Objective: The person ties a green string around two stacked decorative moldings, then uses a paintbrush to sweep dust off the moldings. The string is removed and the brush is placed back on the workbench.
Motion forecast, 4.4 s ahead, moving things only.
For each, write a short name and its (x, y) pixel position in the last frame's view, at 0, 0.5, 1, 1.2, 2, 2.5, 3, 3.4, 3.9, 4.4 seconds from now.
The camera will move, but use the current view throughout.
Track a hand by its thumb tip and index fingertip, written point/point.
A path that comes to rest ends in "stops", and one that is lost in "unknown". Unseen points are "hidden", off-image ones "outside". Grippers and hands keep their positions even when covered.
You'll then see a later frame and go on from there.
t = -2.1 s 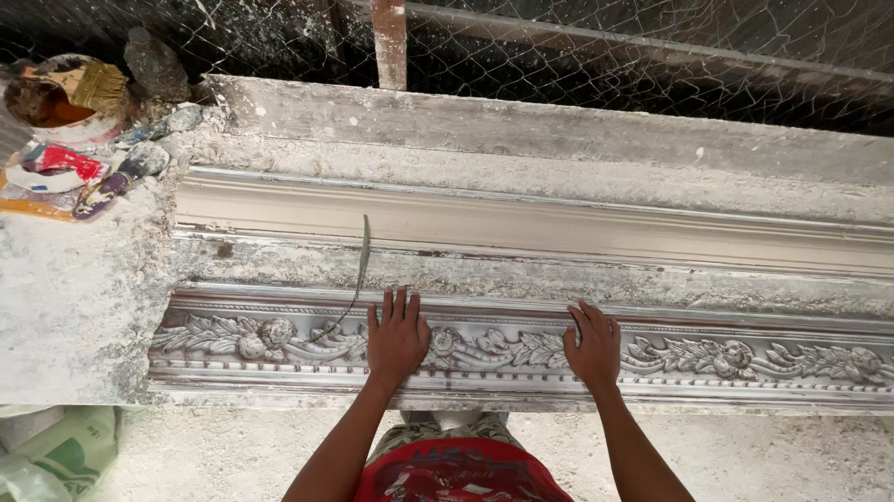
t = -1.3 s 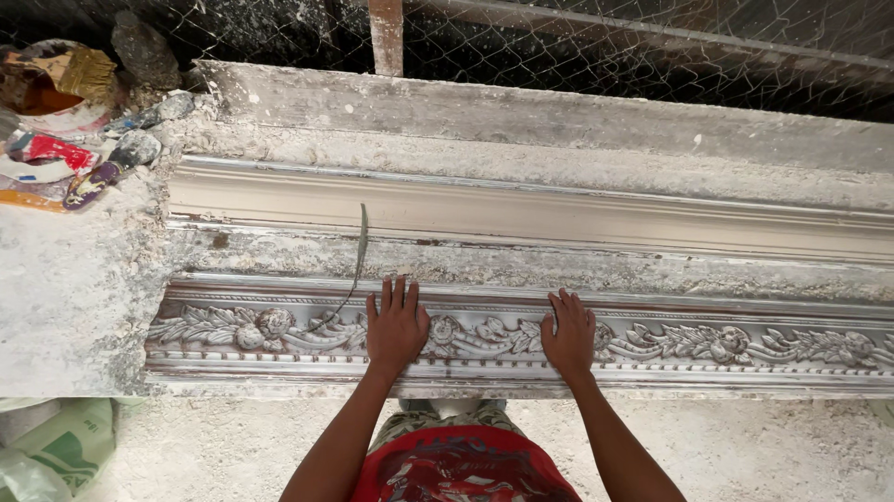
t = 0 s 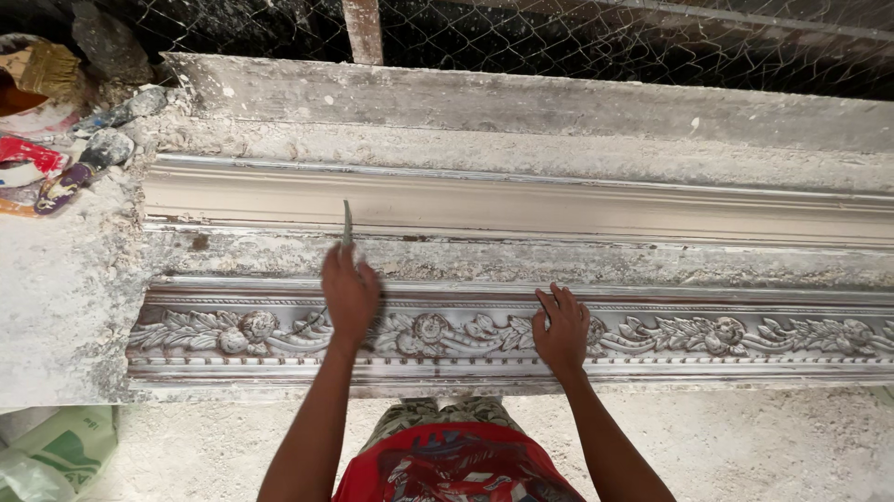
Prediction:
green string: (348, 251) (397, 271) (451, 330) (462, 335) (471, 363) (506, 334) (542, 306) (547, 291) stops
left hand: (363, 257)/(350, 240) (395, 268)/(391, 263) (452, 346)/(441, 349) (457, 364)/(445, 360) (466, 375)/(466, 359) (504, 345)/(496, 342) (547, 311)/(541, 305) (559, 294)/(547, 291) (555, 284)/(546, 283) (553, 281)/(542, 277)
right hand: (539, 308)/(537, 290) (541, 308)/(538, 288) (456, 335)/(452, 331) (462, 349)/(465, 350) (472, 369)/(475, 369) (513, 343)/(504, 341) (550, 310)/(548, 316) (557, 294)/(564, 294) (560, 280)/(556, 285) (552, 280)/(550, 285)

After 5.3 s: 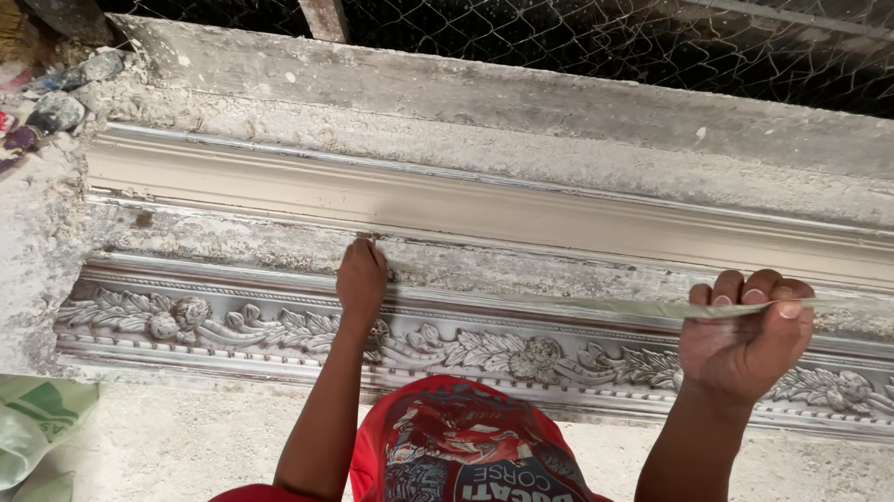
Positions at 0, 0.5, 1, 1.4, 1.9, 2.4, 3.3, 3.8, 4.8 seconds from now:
green string: (657, 308) (518, 340) (493, 328) (491, 313) (680, 294) (399, 301) (362, 309) (418, 318) (358, 319)
thin green string strand: (390, 275) (373, 257) stops
thin green string strand: hidden hidden hidden hidden hidden hidden hidden (335, 287) (264, 274)
left hand: (374, 245)/(369, 247) (457, 274)/(457, 259) (489, 300)/(489, 286) (484, 298)/(478, 290) (339, 246)/(335, 245) (353, 314)/(357, 297) (344, 302)/(345, 293) (317, 273)/(321, 268) (338, 325)/(368, 321)
right hand: (792, 309)/(772, 315) (521, 294)/(512, 292) (504, 301)/(497, 301) (490, 300)/(491, 295) (728, 290)/(719, 296) (415, 280)/(414, 276) (370, 299)/(377, 296) (467, 313)/(458, 320) (387, 257)/(395, 281)

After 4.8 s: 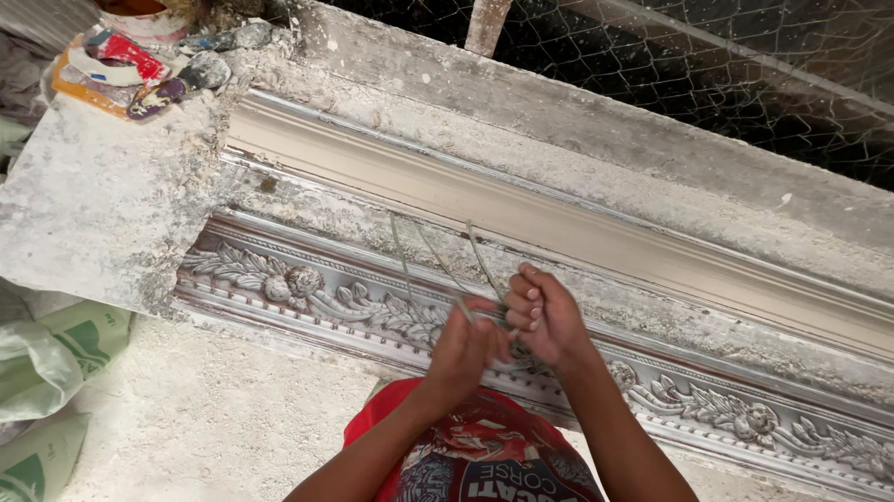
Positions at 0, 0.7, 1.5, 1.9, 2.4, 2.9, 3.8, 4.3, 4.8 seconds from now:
green string: (492, 315) (498, 298) (493, 311) (521, 279) (511, 282) (535, 346) (513, 316) (534, 333) (516, 360)
left hand: (481, 318)/(500, 318) (495, 315)/(506, 333) (466, 317)/(477, 303) (482, 291)/(484, 288) (498, 319)/(501, 305) (515, 374)/(522, 375) (504, 308)/(507, 307) (527, 337)/(529, 326) (511, 368)/(517, 365)
right hand: (524, 263)/(530, 287) (514, 279)/(494, 278) (505, 325)/(494, 319) (491, 296)/(472, 289) (505, 288)/(490, 294) (514, 369)/(514, 374) (521, 319)/(529, 305) (539, 339)/(543, 336) (521, 364)/(523, 354)

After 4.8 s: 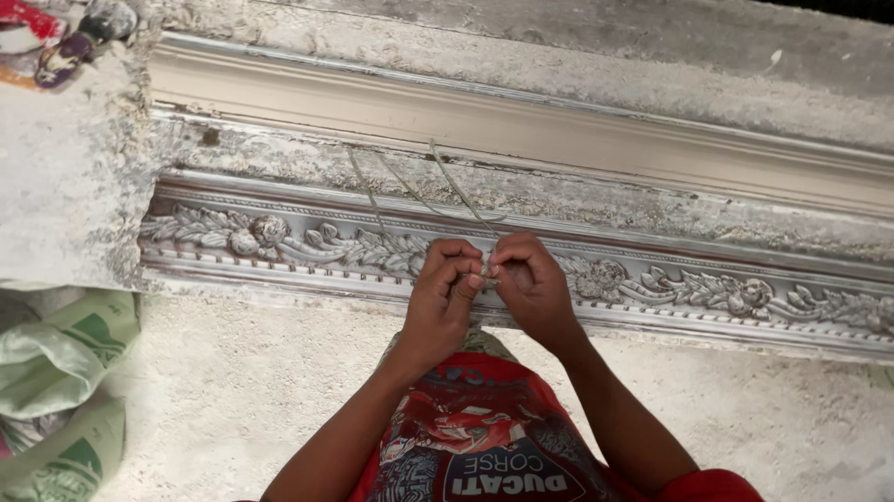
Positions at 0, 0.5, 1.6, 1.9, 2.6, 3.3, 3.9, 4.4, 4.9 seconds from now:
green string: (486, 268) (470, 293) (389, 226) (383, 236) (374, 225) (382, 227) (355, 243) (372, 246) (368, 230)
left hand: (480, 275)/(487, 273) (467, 298)/(468, 292) (371, 238)/(387, 238) (377, 245)/(386, 268) (356, 211)/(374, 212) (349, 225)/(370, 231) (358, 227)/(355, 223) (356, 266)/(370, 281) (374, 218)/(363, 222)
right hand: (493, 271)/(493, 261) (480, 291)/(481, 291) (382, 230)/(377, 225) (405, 247)/(402, 258) (433, 214)/(423, 213) (439, 218)/(446, 228) (377, 265)/(391, 268) (422, 225)/(428, 234) (396, 226)/(404, 232)

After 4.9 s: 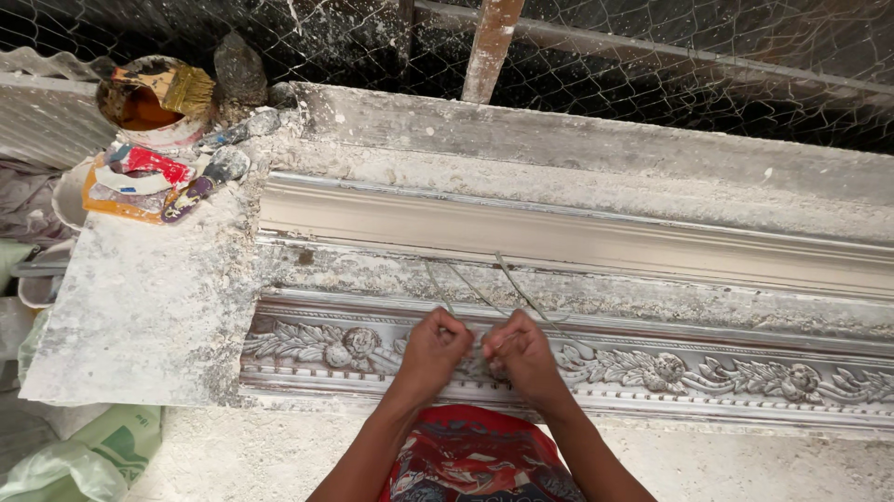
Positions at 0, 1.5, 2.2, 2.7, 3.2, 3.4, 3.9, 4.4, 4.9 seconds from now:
green string: (478, 343) (484, 334) (476, 331) (483, 318) (406, 287) (406, 279) stops
thin green string strand: (439, 287) (439, 287) (439, 287) (439, 287) (439, 287) (439, 287) (445, 347) (486, 326) (504, 314)
left hand: (474, 329)/(463, 333) (453, 329)/(470, 337) (462, 303)/(455, 293) (459, 316)/(456, 314) (391, 298)/(391, 300) (408, 315)/(409, 314) (440, 314)/(450, 316) (457, 316)/(475, 331) (486, 337)/(502, 357)
right hand: (497, 337)/(500, 341) (515, 326)/(515, 332) (491, 347)/(499, 351) (509, 327)/(513, 331) (465, 359)/(478, 345) (464, 351)/(472, 346) (467, 386)/(467, 381) (504, 326)/(487, 343) (510, 319)/(494, 321)

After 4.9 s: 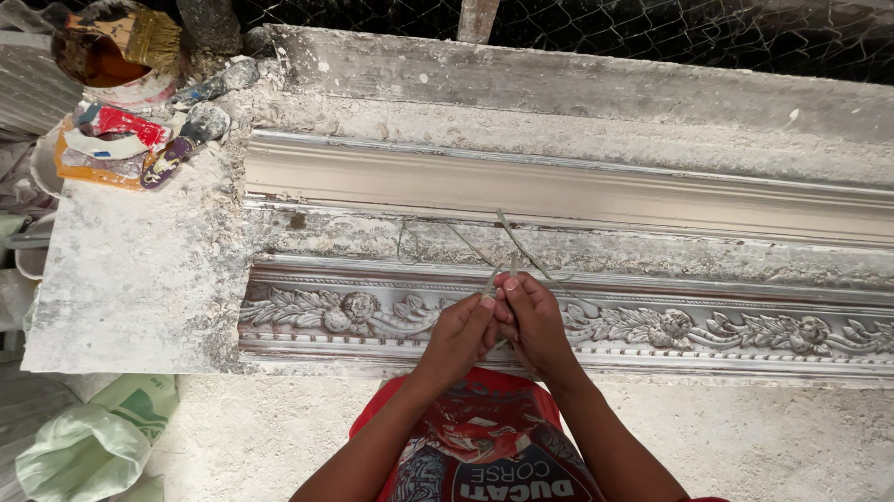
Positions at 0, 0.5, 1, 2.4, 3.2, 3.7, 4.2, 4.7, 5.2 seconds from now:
thin green string strand: (499, 290) (499, 293) (489, 310) (487, 293) (515, 319) (523, 318) (521, 309) (516, 298) (503, 285)
left hand: (487, 301)/(503, 320) (496, 302)/(501, 328) (471, 324)/(488, 307) (503, 345)/(504, 339) (491, 315)/(496, 313) (501, 307)/(501, 304) (506, 314)/(507, 302) (498, 307)/(509, 302) (491, 296)/(495, 292)
right hand: (512, 281)/(495, 284) (503, 286)/(485, 293) (490, 317)/(484, 322) (501, 316)/(488, 315) (505, 313)/(507, 310) (522, 312)/(532, 299) (514, 304)/(520, 300) (515, 294)/(518, 282) (505, 296)/(502, 288)

